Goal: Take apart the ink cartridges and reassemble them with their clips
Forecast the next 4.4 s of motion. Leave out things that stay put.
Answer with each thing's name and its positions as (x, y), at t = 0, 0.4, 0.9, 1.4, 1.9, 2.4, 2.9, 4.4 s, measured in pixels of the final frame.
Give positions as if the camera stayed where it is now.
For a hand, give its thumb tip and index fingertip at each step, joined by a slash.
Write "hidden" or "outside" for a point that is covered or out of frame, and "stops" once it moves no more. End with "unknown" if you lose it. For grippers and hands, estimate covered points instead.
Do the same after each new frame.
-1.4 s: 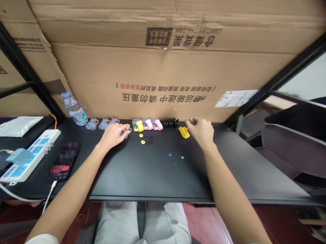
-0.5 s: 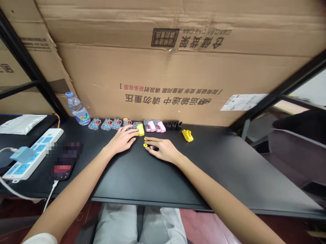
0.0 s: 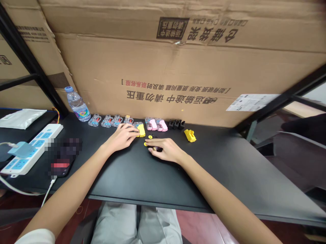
small screwdriver: (158, 149) (162, 144) (158, 148) (163, 144) (159, 145) (169, 139) (163, 139) (163, 139)
clear ink cartridge with yellow top: (137, 128) (136, 139) (140, 140) (134, 138) (135, 140) (137, 142) (136, 141) (139, 143)
yellow cartridge clip: (142, 130) (141, 140) (148, 141) (147, 147) (147, 148) (149, 150) (148, 151) (149, 153)
left hand: (135, 136)/(141, 136) (142, 148)/(144, 131) (144, 147)/(146, 130) (144, 149)/(141, 143) (143, 151)/(141, 144) (147, 154)/(145, 146) (145, 154)/(145, 146) (146, 156)/(147, 147)
right hand: (151, 149)/(145, 146) (156, 142)/(150, 139) (152, 145)/(146, 140) (152, 143)/(150, 141) (157, 144)/(148, 142) (164, 129)/(158, 139) (152, 142)/(152, 142) (152, 140)/(152, 143)

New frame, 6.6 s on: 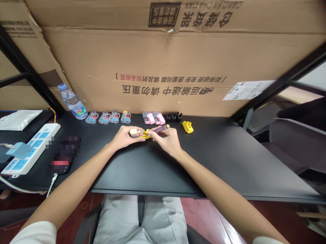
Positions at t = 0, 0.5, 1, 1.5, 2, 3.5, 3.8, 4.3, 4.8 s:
small screwdriver: (159, 129) (158, 130) (166, 125) (155, 137) (156, 131) (157, 137) (157, 136) (157, 135) (168, 128)
clear ink cartridge with yellow top: (135, 133) (128, 124) (128, 118) (142, 126) (140, 123) (140, 124) (141, 124) (142, 124) (134, 122)
yellow cartridge clip: (146, 136) (140, 125) (140, 121) (144, 137) (143, 136) (146, 134) (145, 134) (146, 133) (159, 128)
left hand: (145, 140)/(144, 132) (139, 130)/(136, 122) (137, 123)/(132, 115) (145, 131)/(144, 128) (142, 128)/(143, 126) (142, 127)/(141, 128) (142, 128)/(141, 130) (142, 128)/(141, 130) (137, 126)/(134, 119)
right hand: (148, 131)/(147, 133) (147, 132)/(150, 138) (159, 121)/(157, 129) (147, 137)/(146, 138) (148, 131)/(149, 133) (146, 134)/(146, 135) (146, 134)/(146, 136) (147, 133)/(146, 135) (159, 128)/(160, 130)

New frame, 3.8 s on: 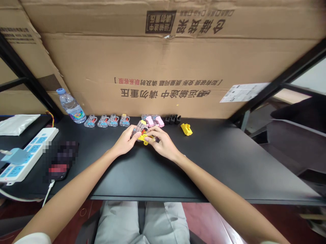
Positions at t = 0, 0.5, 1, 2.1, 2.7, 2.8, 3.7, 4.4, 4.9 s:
small screwdriver: (156, 140) (156, 138) (167, 131) (153, 139) (161, 138) (161, 138) (162, 141) (158, 130) (172, 128)
clear ink cartridge with yellow top: (140, 127) (141, 127) (134, 125) (134, 121) stops
yellow cartridge clip: (145, 138) (146, 137) (160, 132) (172, 131) stops
clear ink cartridge with pink top: (144, 121) (144, 121) (144, 121) (144, 121) (143, 130) (143, 134) (132, 130) (135, 137) (134, 137)
pink cartridge clip: (150, 121) (150, 121) (150, 121) (150, 121) (146, 134) (146, 138) (146, 133) (145, 142) (145, 142)
left hand: (141, 132)/(141, 133) (141, 132)/(140, 133) (136, 129)/(133, 122) (139, 135)/(135, 121) (140, 142)/(145, 139) (142, 145)/(145, 139) (135, 125)/(139, 132) (144, 146)/(142, 140) (145, 147)/(143, 139)
right hand: (145, 138)/(145, 139) (147, 137)/(145, 138) (159, 131)/(159, 133) (148, 137)/(142, 131) (157, 138)/(150, 135) (153, 138)/(148, 133) (151, 137)/(148, 132) (155, 128)/(155, 128) (164, 122)/(156, 119)

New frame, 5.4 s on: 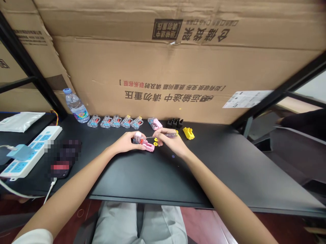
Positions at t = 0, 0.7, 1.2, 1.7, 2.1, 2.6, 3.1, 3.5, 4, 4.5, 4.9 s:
small screwdriver: (166, 135) (162, 136) (160, 135) (166, 131) (159, 136) (162, 137) (159, 137) (163, 132) (155, 139) (166, 132) (156, 142)
clear ink cartridge with pink top: (139, 138) (139, 139) (140, 139) (137, 143) (136, 142) (136, 140) (137, 139) (137, 138) (129, 127) (137, 126) (141, 130)
pink cartridge clip: (149, 146) (149, 148) (149, 149) (147, 154) (146, 152) (147, 144) (147, 140) (146, 138) (137, 130) (145, 133) (145, 140)
small pink ring: hidden hidden hidden (146, 146) (149, 141) hidden hidden hidden hidden (152, 139) (152, 139)
small pink ring: hidden hidden hidden hidden hidden hidden hidden hidden (144, 143) (150, 139) hidden
left hand: (147, 149)/(145, 140) (146, 150)/(147, 139) (147, 151)/(146, 143) (143, 156)/(139, 147) (142, 155)/(141, 144) (142, 150)/(143, 140) (144, 144)/(144, 138) (143, 146)/(142, 138) (140, 132)/(132, 127) (141, 133)/(140, 127) (145, 136)/(144, 133)
right hand: (154, 133)/(155, 139) (151, 138)/(151, 140) (149, 135)/(150, 141) (155, 131)/(155, 137) (151, 137)/(149, 142) (151, 138)/(150, 141) (148, 137)/(147, 140) (151, 132)/(154, 141) (146, 139)/(145, 143) (159, 128)/(158, 134) (148, 141)/(146, 143)

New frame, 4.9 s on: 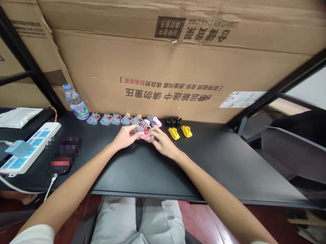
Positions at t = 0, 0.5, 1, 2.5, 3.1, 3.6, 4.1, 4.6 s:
small screwdriver: (155, 139) (159, 137) (160, 137) (157, 131) (158, 139) (161, 135) (165, 133) (157, 142)
clear ink cartridge with pink top: (142, 127) (143, 128) (142, 125) hidden (113, 130) stops
pink cartridge clip: (146, 137) (148, 140) (150, 140) (177, 132) stops
clear ink cartridge with pink top: (152, 121) (152, 121) (152, 121) (146, 124) (147, 135) (145, 140) (147, 144) (138, 148)
pink cartridge clip: (157, 122) (157, 122) (157, 122) (152, 125) (142, 130) (135, 134) (139, 135) (143, 137)
left hand: (145, 134)/(144, 130) (144, 133)/(145, 131) (142, 130)/(142, 127) (127, 129)/(124, 134) (145, 134)/(142, 130) (144, 142)/(139, 136) (144, 147)/(143, 131) (142, 129)/(146, 126)
right hand: (148, 138)/(146, 140) (150, 136)/(150, 137) (154, 138)/(154, 141) (150, 131)/(151, 121) (147, 140)/(146, 126) (151, 132)/(148, 133) (161, 124)/(152, 133) (148, 141)/(142, 132)

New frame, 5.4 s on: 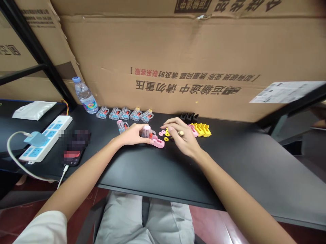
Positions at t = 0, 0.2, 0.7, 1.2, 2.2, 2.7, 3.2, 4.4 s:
small screwdriver: (177, 134) (180, 135) (176, 129) (170, 128) (173, 126) (178, 121) (179, 120) (180, 124)
clear ink cartridge with pink top: (147, 132) (144, 131) (144, 132) (139, 129) (128, 129) (148, 134) stops
pink cartridge clip: (158, 142) (156, 143) (156, 140) (148, 140) (140, 135) (161, 142) (161, 144) (160, 141)
left hand: (156, 144)/(151, 136) (153, 144)/(148, 136) (155, 142)/(148, 135) (149, 141)/(141, 135) (139, 136)/(132, 130) (156, 145)/(155, 138) (157, 147)/(152, 139) (158, 144)/(154, 136)
right hand: (168, 126)/(160, 129) (173, 126)/(162, 131) (167, 122)/(166, 129) (165, 123)/(160, 127) (166, 123)/(163, 123) (171, 118)/(170, 119) (172, 118)/(172, 120) (176, 121)/(175, 124)

